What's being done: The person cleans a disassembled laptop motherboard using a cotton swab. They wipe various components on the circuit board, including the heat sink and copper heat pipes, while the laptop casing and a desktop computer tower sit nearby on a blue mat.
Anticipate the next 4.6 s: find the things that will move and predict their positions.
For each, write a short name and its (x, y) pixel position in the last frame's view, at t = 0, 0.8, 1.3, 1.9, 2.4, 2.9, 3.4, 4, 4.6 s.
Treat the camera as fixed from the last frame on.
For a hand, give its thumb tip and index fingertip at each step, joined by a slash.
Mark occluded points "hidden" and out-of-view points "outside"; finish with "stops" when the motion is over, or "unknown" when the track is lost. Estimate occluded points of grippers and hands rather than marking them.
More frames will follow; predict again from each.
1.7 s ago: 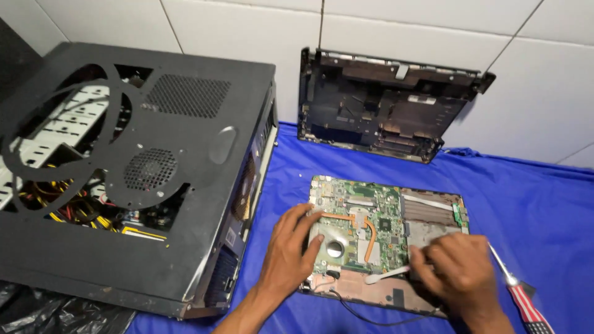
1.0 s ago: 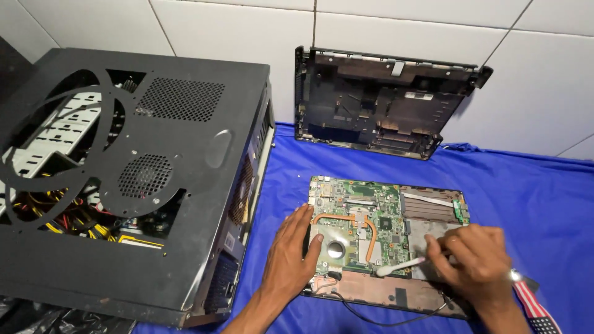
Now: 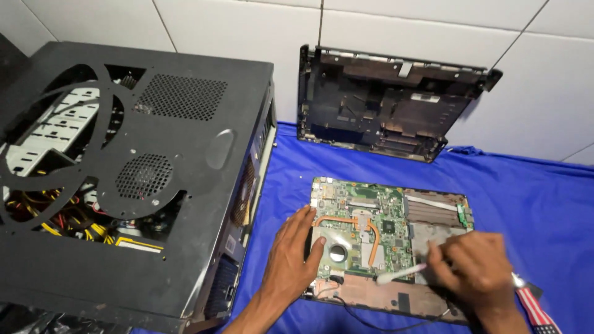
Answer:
white and pink swab-like cleaning brush: (418, 268) (422, 266) (429, 247) (406, 272) (408, 296) (404, 271) (410, 252) (430, 234) (434, 228)
left hand: (322, 240)/(313, 209) (322, 240)/(314, 210) (321, 239)/(314, 209) (321, 245)/(317, 214) (319, 264)/(309, 221) (319, 272)/(313, 231) (321, 272)/(317, 232) (321, 266)/(316, 224) (321, 264)/(317, 221)
right hand: (431, 245)/(445, 260) (435, 244)/(446, 256) (446, 240)/(460, 242) (408, 308)/(407, 285) (409, 330)/(413, 309) (404, 307)/(408, 283) (412, 286)/(412, 264) (453, 238)/(435, 232) (454, 237)/(444, 230)

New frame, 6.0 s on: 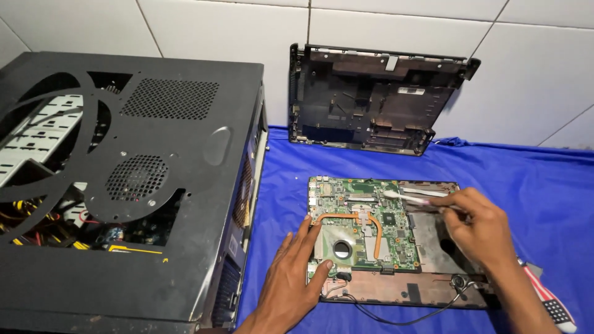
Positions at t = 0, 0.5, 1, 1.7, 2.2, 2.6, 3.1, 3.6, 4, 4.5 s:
white and pink swab-like cleaning brush: (422, 201) (432, 208) (430, 206) (426, 210) (407, 207) (400, 203) (391, 206) (402, 200) (403, 203) (387, 205)
right hand: (450, 212)/(436, 204) (460, 217)/(443, 210) (456, 217)/(441, 206) (457, 220)/(440, 214) (435, 228)/(422, 211) (433, 214)/(411, 206) (422, 224)/(398, 210) (431, 214)/(414, 206) (433, 217)/(417, 205) (420, 222)/(397, 207)

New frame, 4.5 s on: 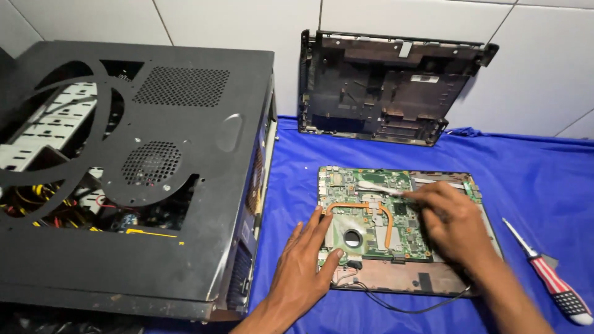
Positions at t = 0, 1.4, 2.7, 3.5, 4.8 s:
white and pink swab-like cleaning brush: (396, 193) (404, 192) stops
right hand: (430, 210)/(406, 195) (436, 208)/(416, 198) (434, 204)/(422, 190) stops

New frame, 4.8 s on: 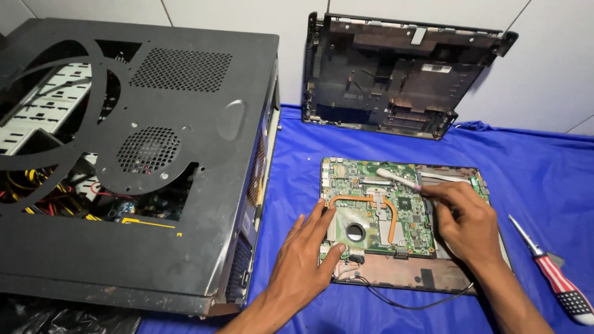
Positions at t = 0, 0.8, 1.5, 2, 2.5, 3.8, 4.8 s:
right hand: (441, 205)/(425, 189) (442, 204)/(428, 187) (437, 201)/(421, 189) (440, 204)/(425, 189) (442, 202)/(426, 190) (433, 204)/(411, 193) (446, 205)/(418, 193)

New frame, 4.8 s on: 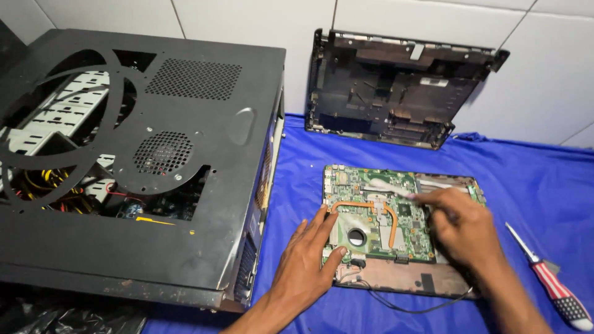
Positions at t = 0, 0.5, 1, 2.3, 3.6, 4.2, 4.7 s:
white and pink swab-like cleaning brush: (407, 194) (409, 228) (415, 214) (443, 186) (447, 226) (452, 224) (450, 238)
left hand: (343, 248)/(336, 210) (341, 249)/(333, 213) (341, 252)/(332, 216) (348, 236)/(336, 201) (350, 231)/(338, 197) stops
right hand: (443, 211)/(416, 199) (408, 262)/(408, 232) (419, 240)/(415, 220) (474, 192)/(454, 184) (467, 219)/(458, 223) (470, 209)/(461, 209) (459, 214)/(448, 212)

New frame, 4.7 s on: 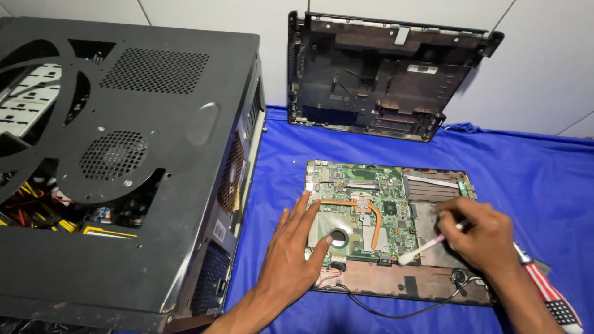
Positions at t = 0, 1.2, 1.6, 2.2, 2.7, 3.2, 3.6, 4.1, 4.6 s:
white and pink swab-like cleaning brush: (437, 240) (441, 224) (436, 233) (436, 234) (437, 229) (440, 223) (435, 232) (437, 231) (441, 225)
right hand: (447, 215)/(436, 212) (456, 201)/(451, 198) (447, 211)/(439, 205) (447, 213)/(438, 208) (452, 207)/(444, 203) (459, 201)/(453, 199) (447, 210)/(440, 206) (451, 209)/(442, 204) (457, 201)/(452, 200)

